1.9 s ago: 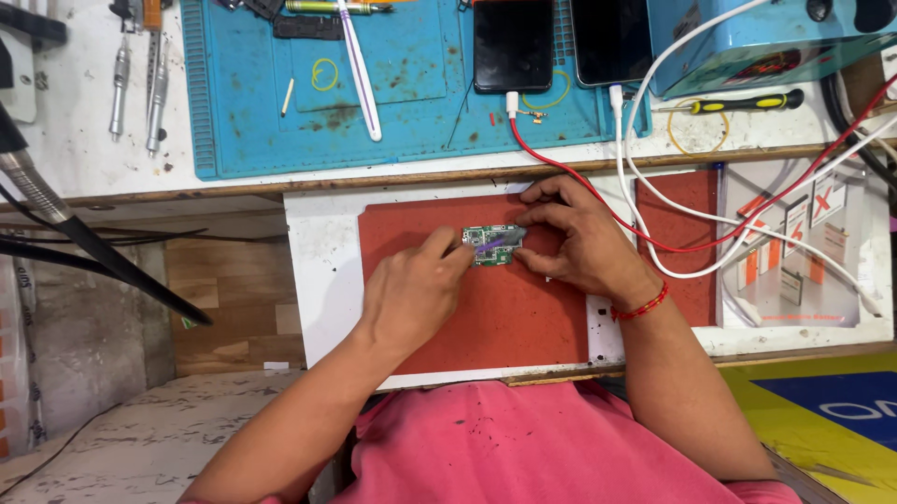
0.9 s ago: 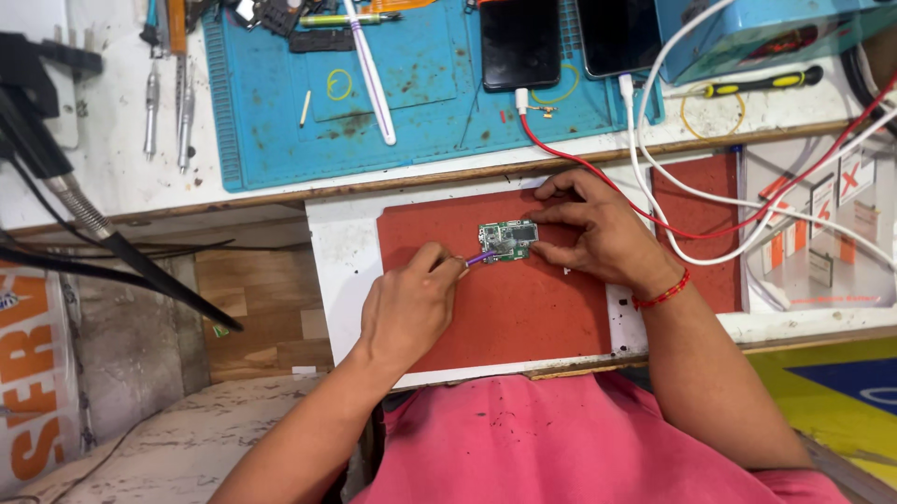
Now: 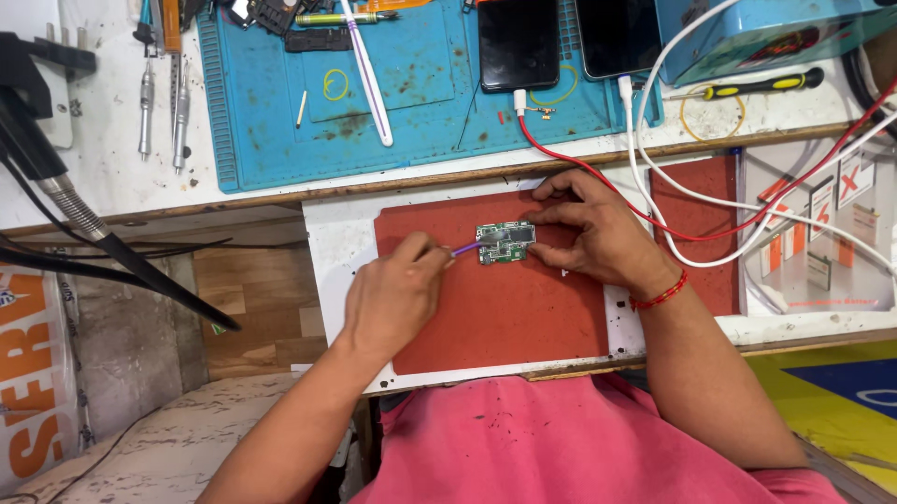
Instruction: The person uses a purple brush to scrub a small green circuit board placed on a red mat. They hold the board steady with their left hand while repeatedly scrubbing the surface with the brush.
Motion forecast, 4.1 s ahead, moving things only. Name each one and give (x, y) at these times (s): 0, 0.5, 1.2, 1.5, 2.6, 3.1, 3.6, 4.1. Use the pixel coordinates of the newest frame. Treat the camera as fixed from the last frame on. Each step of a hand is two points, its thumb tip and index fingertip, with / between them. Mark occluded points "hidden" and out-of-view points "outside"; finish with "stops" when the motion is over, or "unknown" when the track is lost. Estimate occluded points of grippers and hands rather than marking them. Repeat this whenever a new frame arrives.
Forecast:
purple brush: (460, 251) (459, 258) (508, 230) (483, 251) (497, 248) (490, 251) (483, 246) (502, 251)
left hand: (439, 264)/(447, 260) (440, 270)/(448, 267) (479, 241)/(480, 243) (458, 262)/(466, 257) (467, 261)/(476, 258) (466, 261)/(472, 259) (464, 262)/(466, 262) (469, 266)/(480, 262)

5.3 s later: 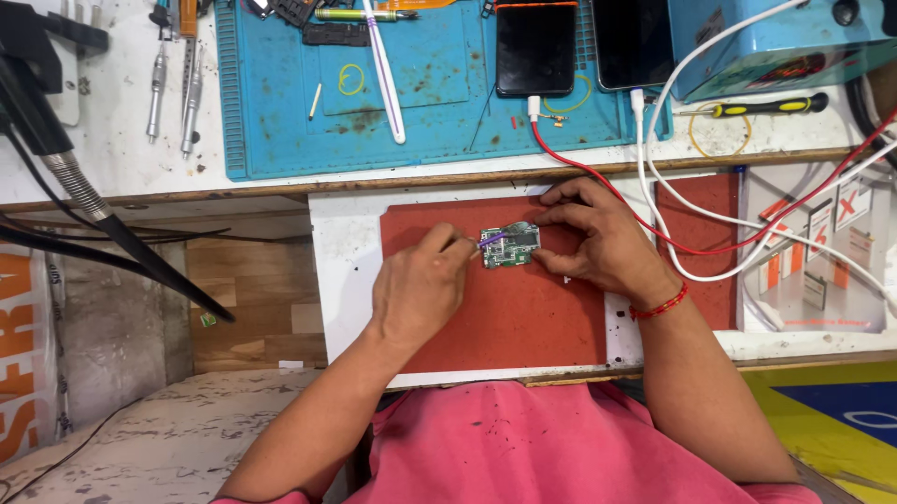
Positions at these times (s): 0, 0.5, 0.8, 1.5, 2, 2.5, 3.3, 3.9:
purple brush: (486, 241) (493, 253) (500, 255) (508, 243) (500, 246) (504, 254) (487, 256) (487, 255)
left hand: (465, 254)/(471, 251) (469, 264)/(477, 260) (466, 271)/(484, 263) (476, 255)/(483, 253) (472, 261)/(481, 256) (468, 272)/(482, 267) (452, 274)/(470, 263) (465, 268)/(469, 263)
right hand: (539, 258)/(533, 219) (539, 257)/(534, 219) (536, 255)/(532, 218) (536, 259)/(532, 220) (538, 257)/(532, 219) (539, 257)/(535, 218) (520, 271)/(523, 217) (525, 253)/(526, 223)

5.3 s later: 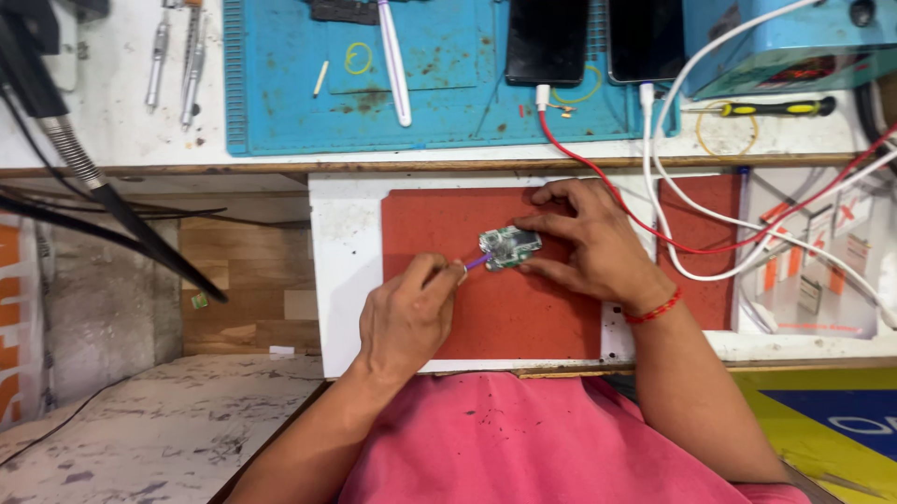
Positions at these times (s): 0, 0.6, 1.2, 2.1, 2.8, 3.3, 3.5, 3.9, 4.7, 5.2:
purple brush: (472, 263) (467, 262) (459, 248) (465, 250) (486, 239) (482, 247) (483, 246) (496, 233) (510, 236) (503, 246)
left hand: (456, 277)/(458, 269) (444, 274)/(450, 266) (445, 262)/(444, 259) (450, 262)/(452, 259) (468, 250)/(468, 252) (462, 258)/(462, 256) (463, 256)/(466, 253) (469, 240)/(472, 243) (473, 245)/(484, 243) (464, 261)/(487, 248)

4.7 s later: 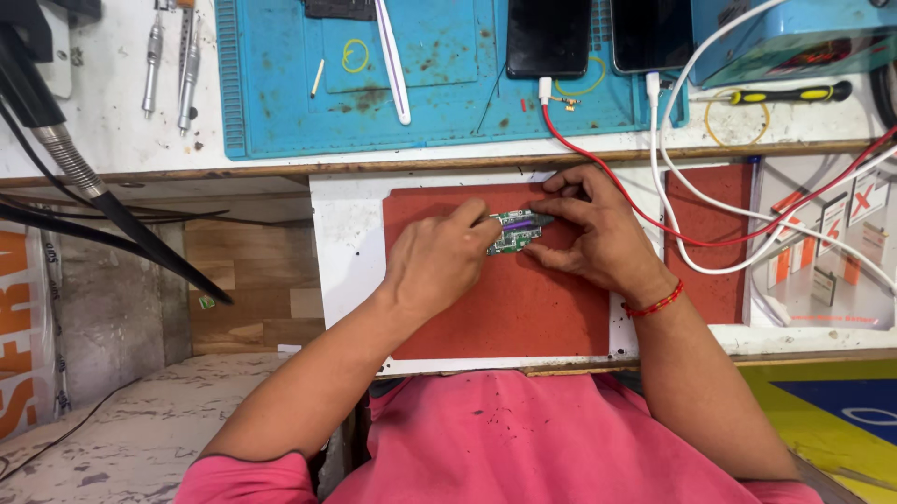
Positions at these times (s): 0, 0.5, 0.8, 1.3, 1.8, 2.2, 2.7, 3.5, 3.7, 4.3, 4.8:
purple brush: (510, 227) (503, 237) (504, 240) (473, 249) (477, 252) (489, 250) (507, 237) (500, 229) (487, 248) (488, 241) (499, 249)
left hand: (472, 237)/(484, 235) (464, 254)/(486, 240) (468, 253)/(482, 243) (455, 261)/(460, 252) (458, 263)/(462, 259) (459, 265)/(473, 255) (470, 256)/(484, 250) (468, 253)/(478, 248) (457, 262)/(474, 252) (456, 258)/(474, 249) (462, 267)/(478, 259)

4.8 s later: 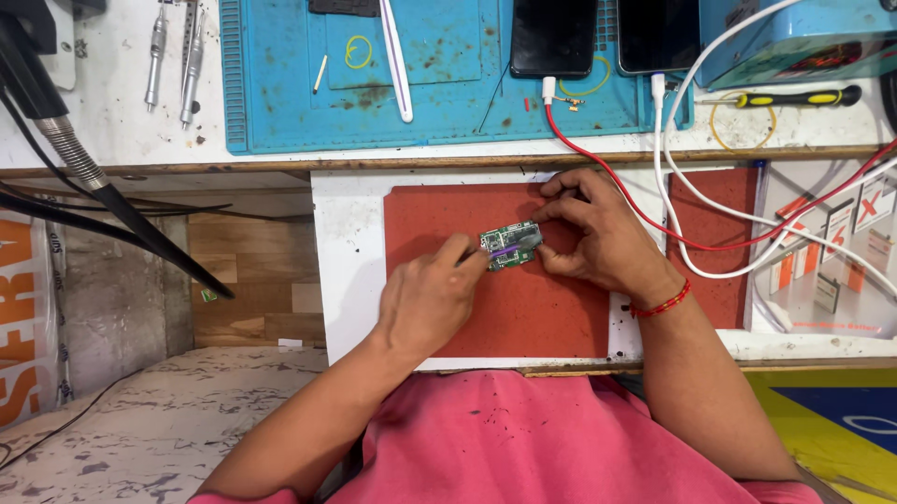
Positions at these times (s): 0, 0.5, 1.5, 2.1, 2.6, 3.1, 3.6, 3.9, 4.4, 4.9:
purple brush: (498, 253) (486, 246) (479, 263) (493, 259) (485, 260) (485, 244) (485, 249) (487, 258) (483, 253) (504, 241)

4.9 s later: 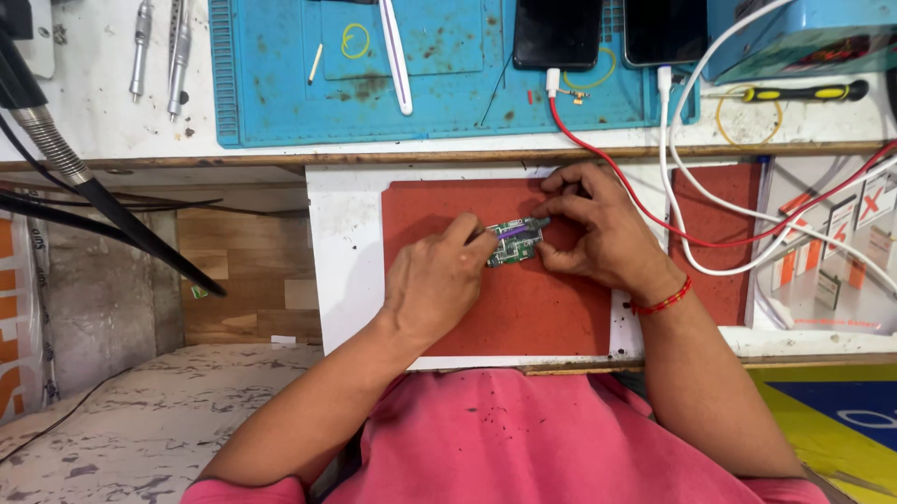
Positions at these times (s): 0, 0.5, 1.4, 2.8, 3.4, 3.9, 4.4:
purple brush: (506, 235) (487, 245) (490, 258) (493, 248) (486, 259) (497, 244) (516, 244)
left hand: (470, 251)/(484, 246) (450, 265)/(470, 250) (461, 271)/(474, 261) (458, 265)/(475, 258) (458, 273)/(471, 261) (464, 261)/(475, 257) (478, 259)/(490, 253)

